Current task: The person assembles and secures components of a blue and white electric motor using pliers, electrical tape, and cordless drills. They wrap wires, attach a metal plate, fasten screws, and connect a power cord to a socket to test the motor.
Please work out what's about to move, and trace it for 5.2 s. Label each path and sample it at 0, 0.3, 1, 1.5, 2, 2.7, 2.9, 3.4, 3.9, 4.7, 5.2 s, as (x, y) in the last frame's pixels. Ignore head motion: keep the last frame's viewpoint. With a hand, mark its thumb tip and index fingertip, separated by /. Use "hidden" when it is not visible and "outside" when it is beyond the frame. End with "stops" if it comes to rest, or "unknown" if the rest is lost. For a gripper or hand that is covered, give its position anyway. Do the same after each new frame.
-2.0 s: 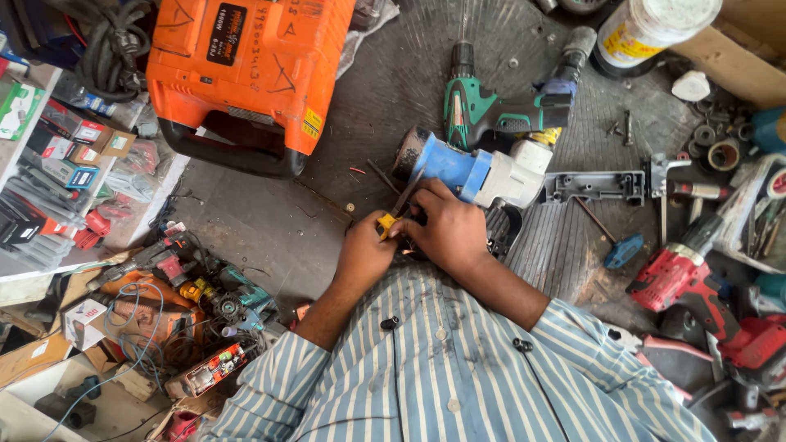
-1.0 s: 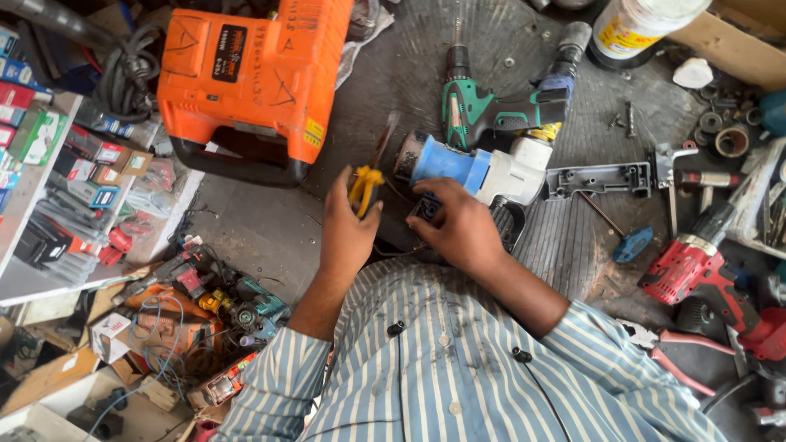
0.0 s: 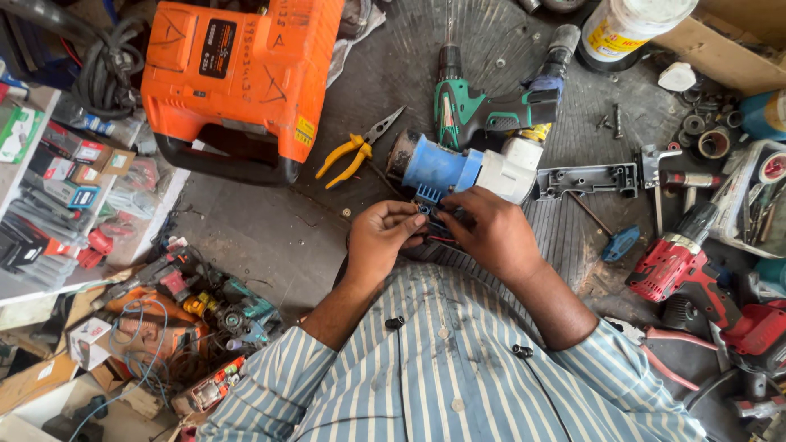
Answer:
thin red and black motor wires: (435, 230) (439, 231) (434, 235) (433, 233) (433, 233) (436, 239) (434, 251) (429, 249) (458, 240) (445, 240) (448, 243)
left hand: (419, 218)/(415, 212) (419, 215)/(421, 210) (417, 214)/(402, 207) (420, 216)/(401, 196) (421, 215)/(403, 195) (435, 235)/(444, 241) (435, 244)/(446, 250) (431, 241)/(441, 239) (438, 230)/(448, 227) (441, 238)/(452, 231) (439, 240)/(449, 226)
right hand: (441, 219)/(446, 203) (445, 211)/(437, 198) (446, 214)/(431, 204) (450, 219)/(433, 209) (446, 216)/(429, 206) (454, 239)/(443, 223) (442, 246)/(443, 234) (440, 240)/(449, 240) (480, 223)/(464, 204) (445, 222)/(454, 224) (442, 223)/(450, 243)

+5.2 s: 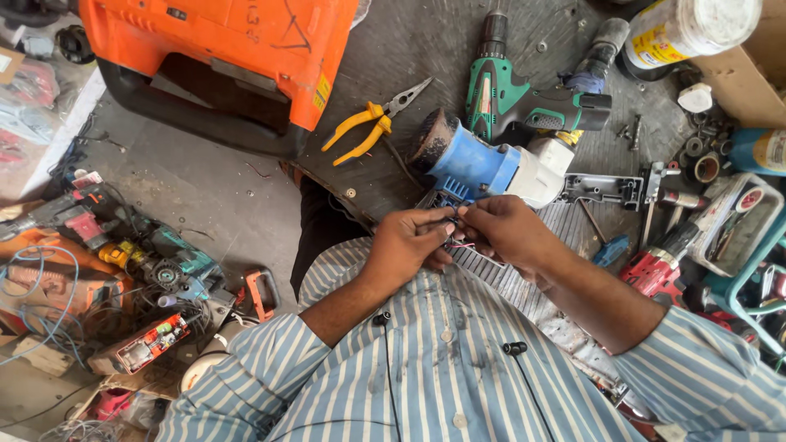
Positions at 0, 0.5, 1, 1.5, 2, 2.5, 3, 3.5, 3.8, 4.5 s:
right hand: (457, 211)/(459, 231) (472, 235)/(468, 215) (465, 219)/(460, 235) (471, 235)/(459, 216) (462, 222)/(468, 205) (467, 230)/(455, 208) (465, 221)/(461, 216) (470, 234)/(455, 218) (457, 220)/(460, 217) (453, 231)/(456, 219)

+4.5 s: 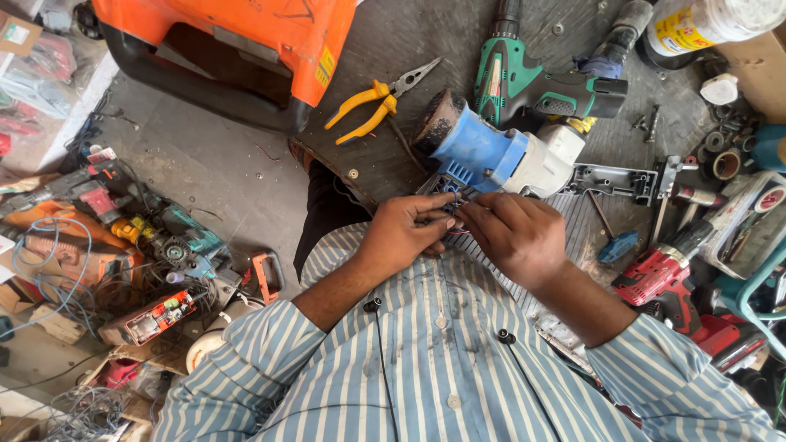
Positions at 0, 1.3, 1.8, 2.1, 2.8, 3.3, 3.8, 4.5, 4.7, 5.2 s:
thin red and black motor wires: (457, 220) (462, 220) (458, 220) (459, 223) (454, 222) (450, 221) (437, 209) (454, 196) (453, 202) (457, 206)
left hand: (450, 223)/(456, 196) (451, 225)/(457, 198) (449, 224)/(456, 198) (448, 226)/(455, 200) (444, 224)/(451, 197) (443, 217)/(450, 204) (434, 206)/(435, 196) (436, 196)/(450, 190) (437, 199)/(443, 195) (443, 197)/(444, 194)
right hand: (463, 219)/(467, 206) (474, 214)/(472, 198) (472, 217)/(465, 198) (467, 210)/(467, 224) (478, 220)/(465, 203) (459, 215)/(463, 208) (437, 222)/(448, 209) (455, 207)/(471, 195) (454, 215)/(468, 208) (448, 217)/(469, 224)

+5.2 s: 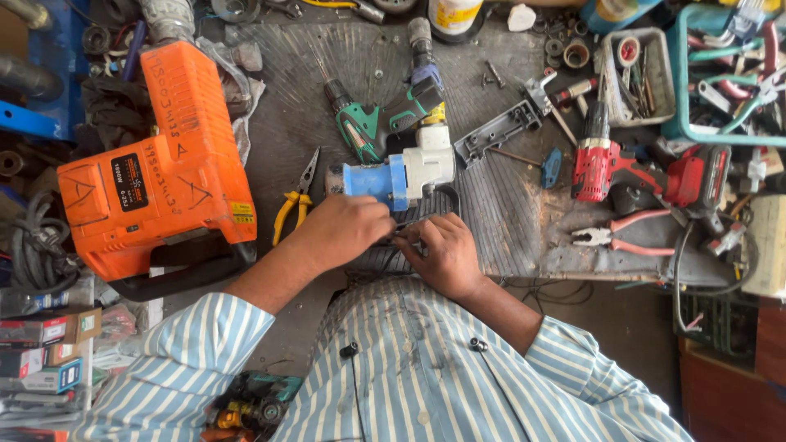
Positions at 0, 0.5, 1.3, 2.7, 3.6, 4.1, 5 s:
roll of black electrical tape: (576, 54) (573, 53) (405, 258) (374, 251) (375, 267) (375, 224) (375, 234)
thin red and black motor wires: (399, 233) (399, 234) (394, 238) (394, 243) (383, 247) stops
left hand: (382, 235)/(382, 232) (366, 242)/(375, 238) (402, 280)/(403, 276) (389, 262)/(373, 250) (383, 285)/(379, 270) (390, 230)/(380, 208) (389, 257)/(379, 217)
right hand: (398, 245)/(413, 240) (558, 64)/(569, 47) (425, 259)/(425, 253) (402, 251)/(394, 226) (392, 253)/(388, 243) (389, 252)/(391, 243) (380, 247)/(383, 239)

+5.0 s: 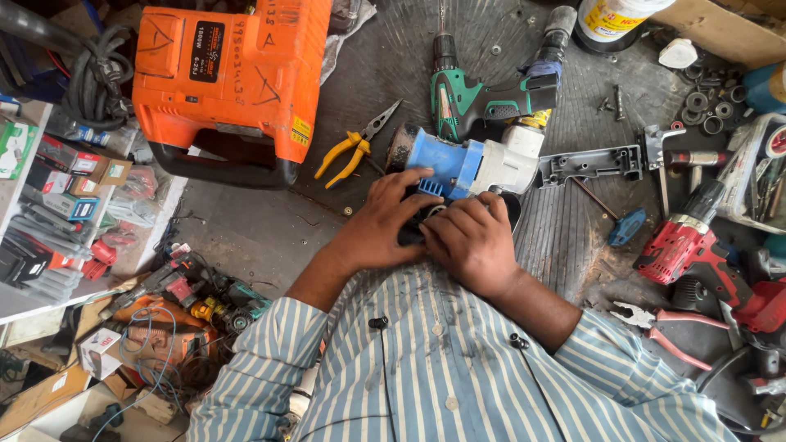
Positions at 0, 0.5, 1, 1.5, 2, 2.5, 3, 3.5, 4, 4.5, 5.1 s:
roll of black electrical tape: (424, 215) (411, 232) (403, 226) (424, 221) (433, 207) (413, 234) (412, 236) (438, 214) (408, 231) (422, 236) (453, 207)
thin red and black motor wires: (424, 230) (431, 226) (429, 224) (434, 232) (433, 227) (431, 221) (435, 226) (435, 233) (431, 222) (435, 226) (440, 226)
left hand: (425, 243)/(436, 199) (436, 241)/(422, 215) (410, 227)/(399, 222) (415, 240)/(422, 213) (433, 215)/(446, 192) (432, 238)/(426, 223) (427, 237)/(417, 230) (421, 229)/(437, 200) (424, 230)/(417, 210) (428, 255)/(416, 238) (433, 214)/(443, 183)
right hand: (424, 230)/(432, 223) (434, 221)/(434, 211) (435, 223)/(438, 216) (435, 237)/(441, 228) (433, 226)/(439, 214) (435, 219)/(445, 212) (440, 221)/(445, 215) (437, 235)/(447, 229) (435, 223)/(441, 216) (439, 224)/(445, 219) (446, 233)/(453, 230)

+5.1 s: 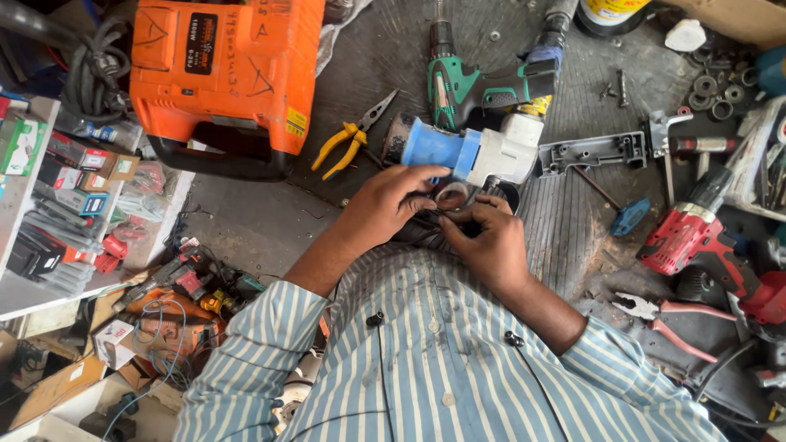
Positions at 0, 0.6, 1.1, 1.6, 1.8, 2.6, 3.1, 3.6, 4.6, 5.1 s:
roll of black electrical tape: (452, 196) (444, 206) (428, 213) (402, 209) (409, 226) (423, 243) (443, 200) (410, 229) (417, 226) (407, 231)
left hand: (432, 204)/(441, 173) (423, 204)/(436, 192) (431, 197)/(431, 187) (427, 204)/(413, 195) (428, 220)/(423, 205) (427, 262)/(414, 241) (438, 210)/(425, 186) (436, 232)/(420, 205) (435, 225)/(421, 212) (419, 225)/(416, 223)
right hand: (446, 223)/(453, 220) (441, 218)/(454, 211) (449, 223)/(441, 188) (436, 217)/(452, 178) (433, 220)/(448, 187) (440, 236)/(441, 224) (441, 233)/(444, 223) (446, 220)/(453, 212) (442, 222)/(447, 213) (430, 232)/(426, 219)

